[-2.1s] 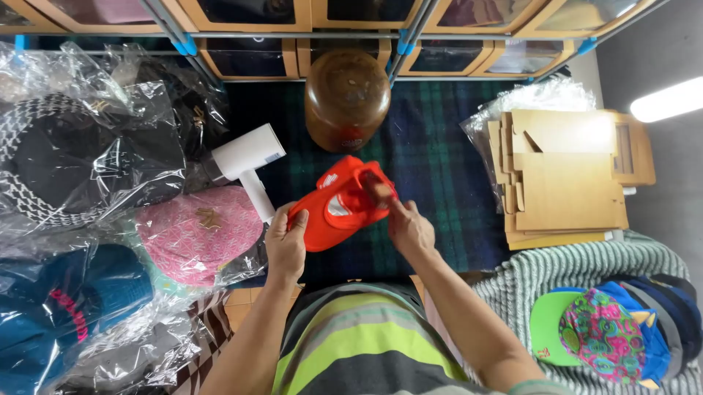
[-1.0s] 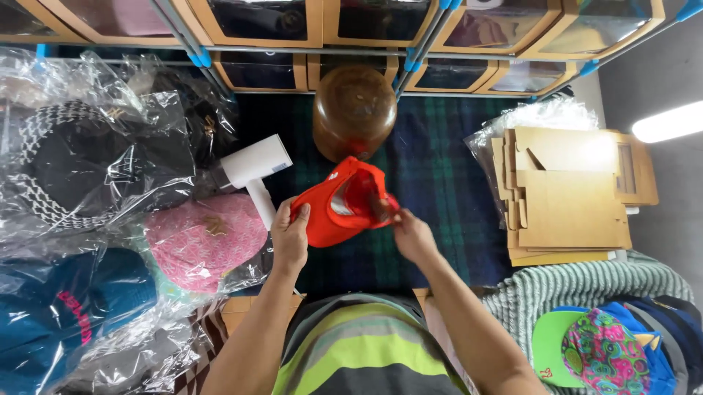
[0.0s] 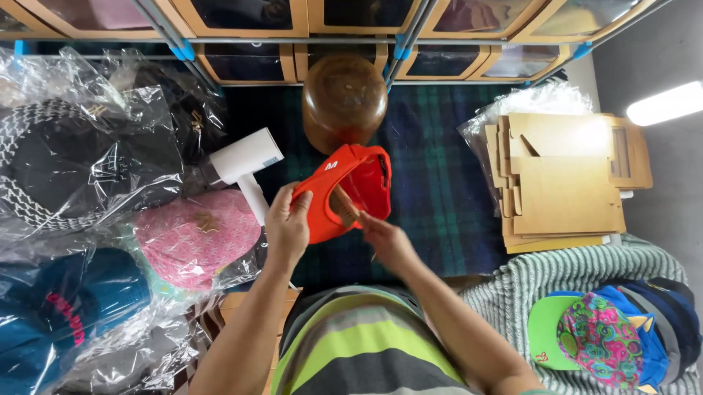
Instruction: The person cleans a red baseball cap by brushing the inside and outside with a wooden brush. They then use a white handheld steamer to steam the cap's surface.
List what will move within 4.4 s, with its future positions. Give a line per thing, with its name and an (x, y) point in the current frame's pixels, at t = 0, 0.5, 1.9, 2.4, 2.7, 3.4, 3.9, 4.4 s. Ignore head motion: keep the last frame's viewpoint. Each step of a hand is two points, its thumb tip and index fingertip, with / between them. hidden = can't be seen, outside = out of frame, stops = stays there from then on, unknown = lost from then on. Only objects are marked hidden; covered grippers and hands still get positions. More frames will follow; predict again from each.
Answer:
red baseball cap: (343, 191) (338, 193) (343, 191) (331, 187) (341, 191) (348, 198) (342, 197) (349, 205)
wooden brush: (347, 208) (380, 200) (358, 197) (344, 220) (348, 209) (410, 130) (362, 209) (367, 194)
left hand: (310, 190)/(312, 188) (307, 185)/(305, 178) (306, 208)/(305, 198) (291, 202)/(292, 192) (309, 202)/(307, 198) (342, 144)/(336, 146) (341, 151)/(340, 147) (363, 162)/(360, 161)
right hand: (367, 235)/(361, 217) (393, 225)/(389, 211) (370, 219)/(368, 212) (361, 239)/(360, 231) (361, 234)/(359, 223) (386, 167)/(397, 166) (385, 233)/(391, 225) (386, 216)/(384, 207)

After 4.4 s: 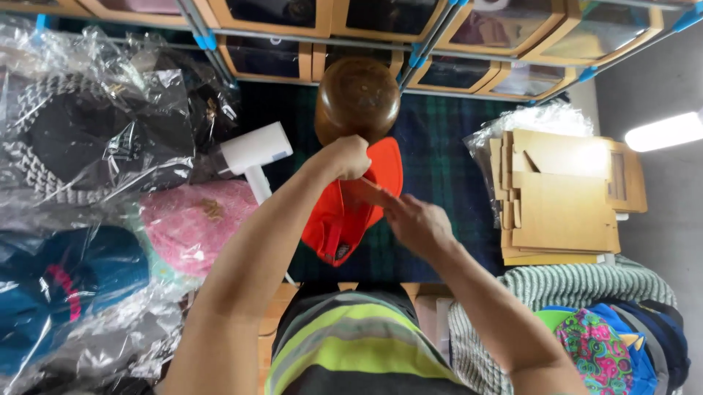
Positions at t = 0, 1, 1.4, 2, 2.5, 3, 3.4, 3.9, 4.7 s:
red baseball cap: (351, 204) (356, 193) (371, 177) (380, 170) (358, 177) (348, 172) (342, 172) (346, 182) (352, 183)
wooden brush: (371, 194) (373, 190) (373, 211) (371, 202) (364, 209) (382, 222) (367, 200) (388, 190) (389, 182)
left hand: (369, 162)/(365, 161) (365, 155)/(358, 151) (371, 148)/(362, 150) (355, 158)/(357, 159) (324, 171)/(332, 168) (315, 167)/(321, 162) (307, 178)/(314, 167) (313, 194)/(308, 191) (316, 199)/(309, 186)
right hand: (388, 216)/(387, 207) (386, 209)/(387, 206) (382, 222)/(382, 227) (386, 224)/(382, 212) (387, 235)/(389, 228) (401, 248)/(406, 244) (381, 226)/(381, 217) (392, 207)/(397, 202) (389, 208)/(396, 200)

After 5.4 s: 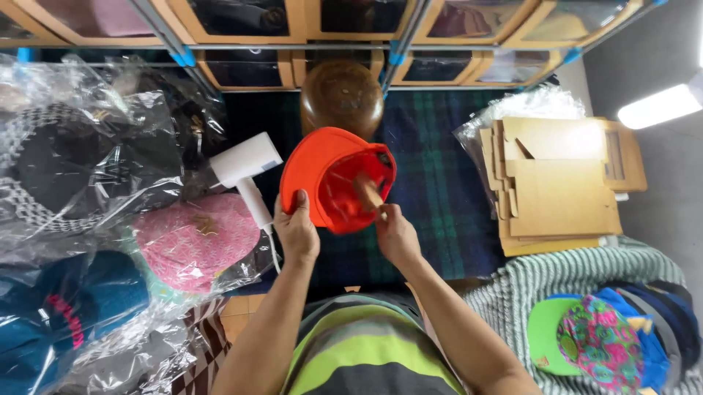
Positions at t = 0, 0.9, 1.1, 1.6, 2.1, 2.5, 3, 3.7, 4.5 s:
red baseball cap: (337, 180) (342, 178) (344, 180) (342, 184) (350, 174) (347, 183) (352, 177) (353, 177) (334, 163)
wooden brush: (370, 196) (342, 210) (374, 180) (404, 175) (425, 113) (360, 183) (349, 234) (347, 226) (375, 183)
left hand: (301, 192)/(297, 182) (315, 171)/(310, 163) (322, 174)/(314, 165) (324, 149)/(317, 138) (339, 149)/(336, 148) (347, 146)/(339, 146) (350, 143)/(340, 148) (350, 145)/(342, 147) (299, 172)/(306, 167)
right hand: (380, 218)/(382, 213) (355, 236)/(355, 225) (380, 207)/(380, 197) (399, 202)/(414, 202) (390, 154)/(407, 153) (381, 202)/(361, 186) (363, 251)/(364, 246) (365, 238)/(363, 239) (391, 208)/(388, 196)

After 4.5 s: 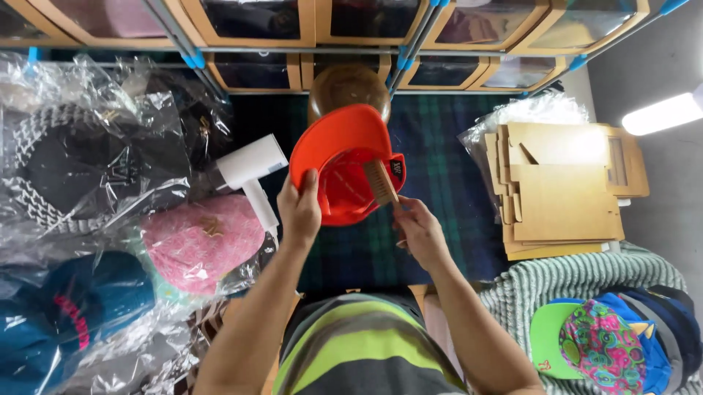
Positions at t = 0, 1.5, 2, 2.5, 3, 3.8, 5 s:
red baseball cap: (344, 166) (356, 201) (371, 201) (356, 199) (358, 206) (353, 196) (356, 201)
wooden brush: (383, 187) (390, 149) (391, 144) (370, 231) (370, 205) (363, 202) (351, 220)
left hand: (309, 174)/(315, 168) (324, 248)/(297, 239) (353, 212)/(345, 207) (328, 225)/(330, 226) (324, 231)/(324, 232) (328, 226)/(329, 229) (322, 229)/(324, 234)
right hand: (399, 212)/(395, 199) (393, 176)/(405, 176) (389, 173)/(401, 172) (393, 251)/(391, 240) (385, 218)/(383, 217) (382, 217)/(380, 211) (365, 228)/(359, 218)

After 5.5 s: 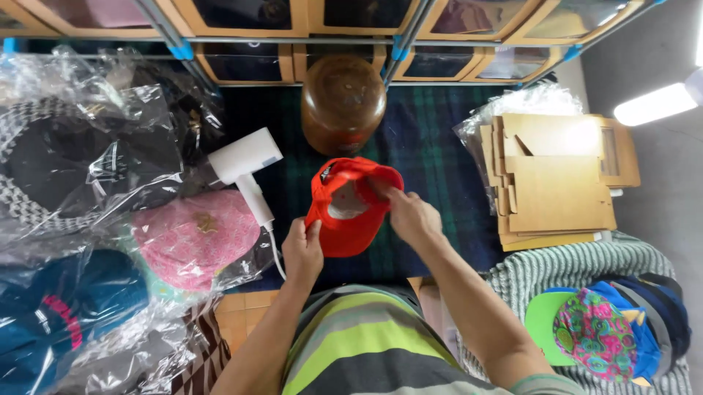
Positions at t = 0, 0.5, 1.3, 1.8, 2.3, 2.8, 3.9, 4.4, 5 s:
red baseball cap: (350, 205) (358, 192) (341, 210) (326, 184) (338, 188) (337, 174) (367, 166) (355, 195) (361, 206)
wooden brush: (377, 189) (349, 211) (330, 139) (357, 190) (355, 190) (374, 194) (360, 212) (337, 206) (327, 196)
left hand: (316, 220)/(313, 224) (324, 211)/(318, 216) (328, 189)/(312, 177) (286, 194)/(283, 178) (307, 204)/(302, 193) (308, 179)/(307, 174) (347, 134)/(337, 117) (308, 191)/(312, 182) (316, 204)/(320, 187)
right hand: (391, 208)/(396, 202) (364, 233)/(359, 218) (363, 185)/(363, 169) (371, 223)/(376, 196) (361, 222)/(360, 212) (383, 220)/(383, 199) (375, 237)/(376, 225) (363, 232)/(361, 211) (356, 224)/(343, 212)

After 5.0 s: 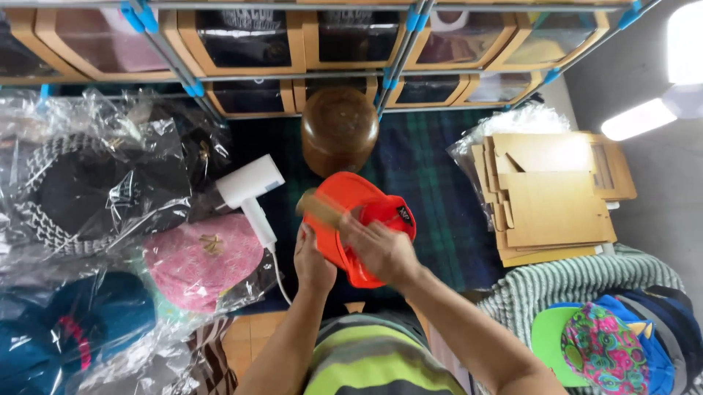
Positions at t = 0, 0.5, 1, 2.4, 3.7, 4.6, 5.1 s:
red baseball cap: (358, 223) (343, 225) (357, 229) (347, 202) (346, 210) (347, 204) (352, 233)
wooden brush: (324, 213) (391, 180) (339, 195) (342, 253) (345, 218) (426, 207) (425, 205)
left hand: (315, 222)/(319, 206) (290, 223)/(299, 209) (299, 225)/(308, 209) (284, 191)/(308, 190) (317, 201)/(322, 206) (354, 238)/(355, 231) (326, 257)/(316, 244)
right hand: (352, 239)/(340, 228) (393, 210)/(396, 185) (359, 224)/(358, 211) (367, 267)/(361, 254) (350, 237)/(351, 232) (411, 209)/(411, 212) (388, 198)/(384, 192)

